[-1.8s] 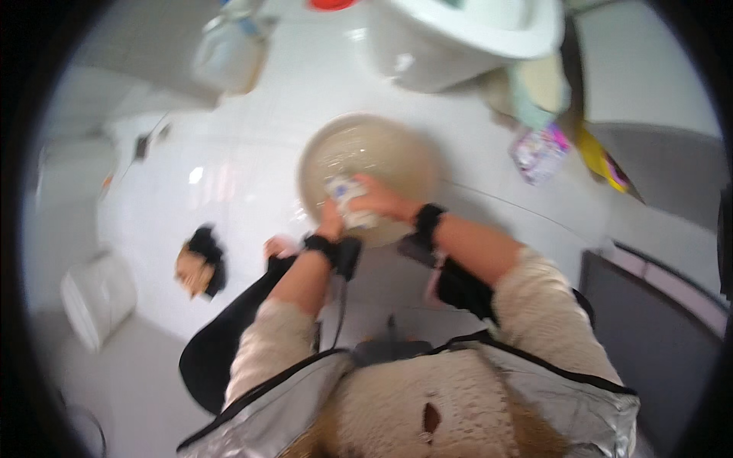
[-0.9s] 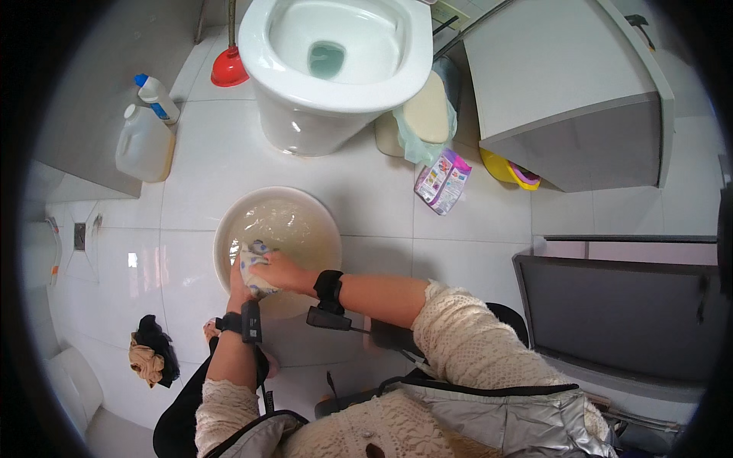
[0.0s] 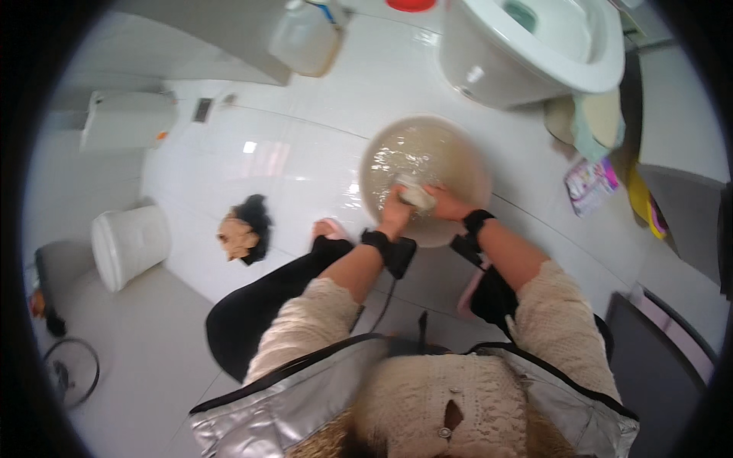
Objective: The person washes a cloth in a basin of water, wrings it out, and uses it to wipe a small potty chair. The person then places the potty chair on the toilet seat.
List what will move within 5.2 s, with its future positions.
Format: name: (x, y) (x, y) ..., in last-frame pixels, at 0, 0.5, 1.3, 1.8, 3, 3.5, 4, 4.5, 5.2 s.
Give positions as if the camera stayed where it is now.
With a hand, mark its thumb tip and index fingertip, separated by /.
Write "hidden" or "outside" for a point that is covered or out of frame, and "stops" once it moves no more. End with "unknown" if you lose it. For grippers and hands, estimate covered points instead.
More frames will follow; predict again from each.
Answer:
cream cloth with blue pattern: (415, 195) (415, 169) (409, 194) (427, 193) (435, 196) (429, 182) (448, 196) (455, 206) (460, 218)
left hand: (415, 206)/(406, 189) (444, 170)/(441, 171) (412, 173)/(424, 178) (408, 182)/(417, 191) (451, 187)/(453, 183) (442, 176)/(448, 176) (449, 174)/(461, 178) (456, 182)/(466, 187) (463, 192)/(477, 204)
right hand: (429, 211)/(421, 185) (420, 191)/(418, 164) (406, 203)/(405, 190) (437, 195)/(436, 182) (457, 215)/(451, 194) (436, 234)/(432, 224) (449, 228)/(448, 224) (476, 204)/(455, 221) (464, 156)/(448, 160)

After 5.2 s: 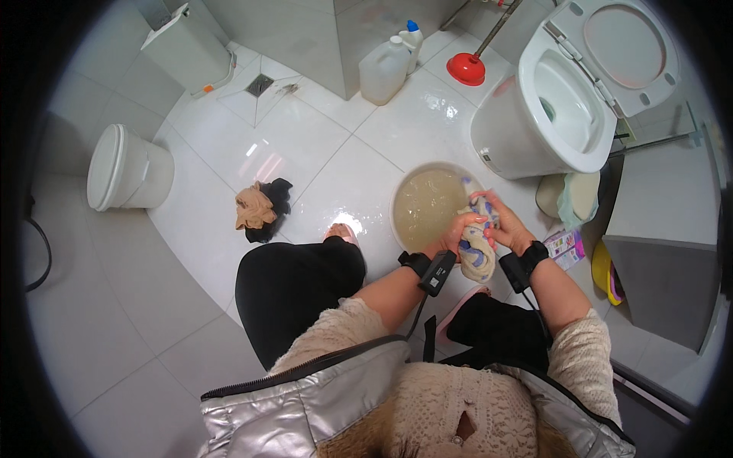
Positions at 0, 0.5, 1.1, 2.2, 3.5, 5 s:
cream cloth with blue pattern: (476, 237) (472, 237) (468, 233) (458, 248) (455, 231) (460, 232)
left hand: (486, 216)/(493, 227) (483, 228)/(480, 223) (477, 228)/(474, 206) (477, 231)/(472, 228) (460, 241)/(457, 225) (462, 237)/(469, 211)
right hand: (491, 193)/(474, 196) (468, 210)/(469, 209) (472, 202)/(465, 205) (473, 182)/(468, 186) (461, 237)/(463, 229) (554, 227)/(558, 223)

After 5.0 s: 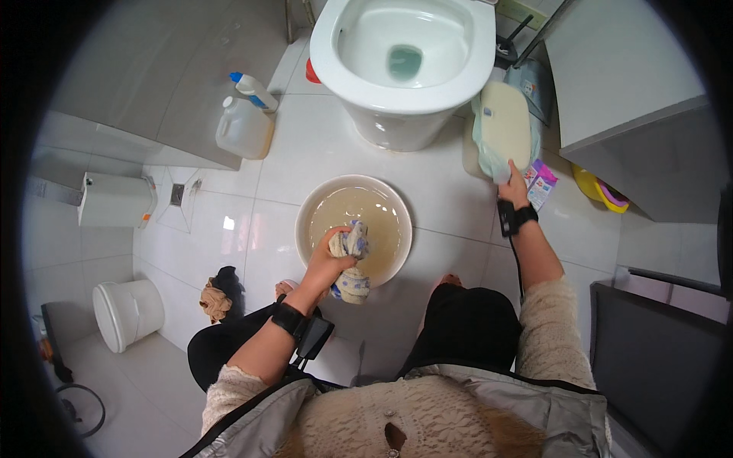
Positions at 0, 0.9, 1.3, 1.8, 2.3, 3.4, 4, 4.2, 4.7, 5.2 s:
cream cloth with blue pattern: (352, 258) (506, 260) (542, 246) (484, 243) (503, 265) (499, 246) (495, 236) (489, 274) (494, 262) (493, 227)
cream lidded bin with green liner (potty): (502, 132) (521, 312) (521, 312) (485, 227) (487, 229) (485, 220) (486, 229) (490, 231) (488, 228) (483, 225)
left hand: (355, 262)/(354, 231) (505, 269)/(500, 217) (496, 239)/(488, 208) (461, 253)/(455, 229) (466, 239)/(455, 207) (473, 273)/(482, 247) (471, 270)/(478, 235) (465, 266)/(479, 234) (451, 257)/(478, 236) (455, 257)/(478, 237)
right hand: (500, 170)/(504, 162) (529, 265)/(517, 233) (595, 232)/(589, 213) (494, 261)/(494, 241) (524, 266)/(512, 258) (500, 256)/(497, 242) (493, 251)/(490, 239) (495, 288)/(487, 282) (500, 271)/(495, 258) (495, 228)/(496, 212)

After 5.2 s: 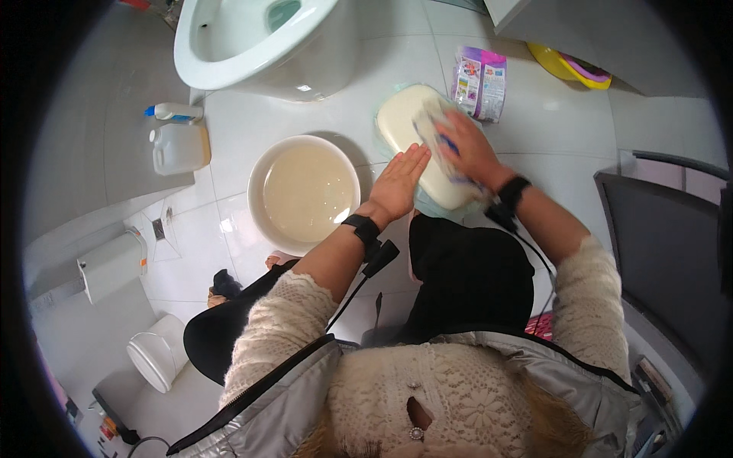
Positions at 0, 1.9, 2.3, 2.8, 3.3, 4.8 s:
cream cloth with blue pattern: (441, 137) (451, 147) (415, 153) (428, 150) (463, 188) (469, 174)
cream lidded bin with green liner (potty): (424, 140) (423, 142) (422, 135) (422, 135) (430, 145) (416, 155)
left hand: (409, 184)/(427, 154) (410, 167)/(403, 166) (428, 171)/(408, 164) (426, 172)/(406, 167) (423, 172)/(388, 149) (399, 180)/(382, 157)
right hand: (445, 138)/(438, 120) (478, 162)/(456, 142) (439, 163)/(419, 151) (447, 161)/(428, 150) (479, 199)/(467, 189) (462, 159)/(453, 155)

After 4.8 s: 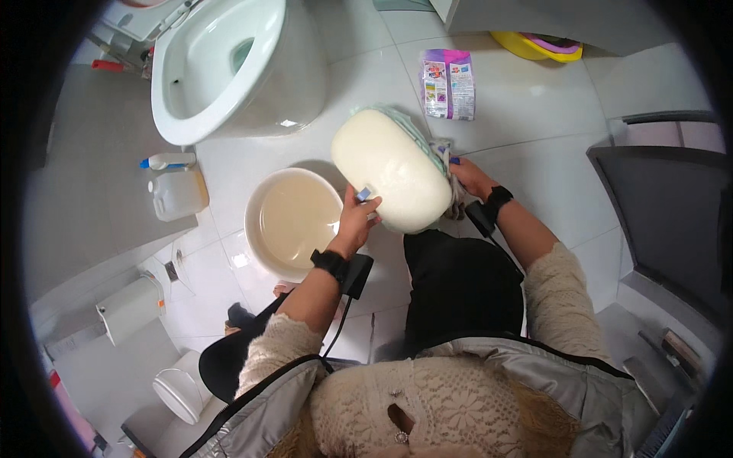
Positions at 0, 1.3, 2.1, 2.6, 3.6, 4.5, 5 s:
cream cloth with blue pattern: (450, 177) (401, 145) (437, 164) (445, 155) (358, 202) (372, 221) (376, 222)
cream lidded bin with green liner (potty): (392, 169) (373, 174) (378, 163) (393, 160) (427, 167) (442, 161) (455, 156)
left hand: (378, 197)/(360, 178) (356, 188)/(337, 181) (363, 182)/(335, 175) (386, 179)/(346, 165) (332, 191)/(352, 178) (353, 206)/(358, 194) (358, 210)/(363, 199)
right hand: (440, 164)/(431, 162) (397, 160)/(385, 145) (425, 140)/(422, 131) (432, 151)/(432, 144) (413, 136)/(406, 106) (444, 156)/(440, 143) (475, 137)/(474, 131)

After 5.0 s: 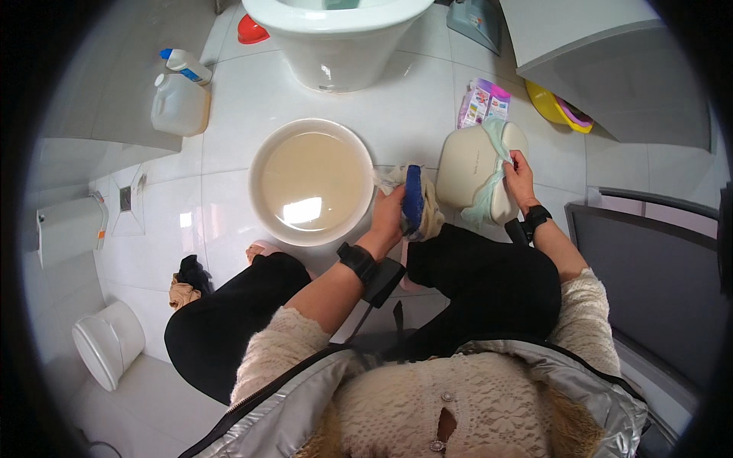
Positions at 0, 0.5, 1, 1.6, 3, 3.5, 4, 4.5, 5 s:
cream cloth with blue pattern: (416, 202) (410, 204) (402, 191) (409, 180) (334, 55) (293, 38) outside (259, 12) (262, 28)
cream lidded bin with green liner (potty): (481, 172) (482, 172) (485, 172) (506, 130) outside outside outside outside outside
left hand: (404, 184)/(408, 177) (399, 186)/(403, 180) (390, 177)/(392, 168) (393, 161)/(405, 157) (302, 27)/(312, 17) (227, 10)/outside outside outside outside
right hand: (505, 162)/(504, 157) (513, 164)/(512, 157) (505, 160)/(510, 167) (543, 128)/(542, 127) unknown

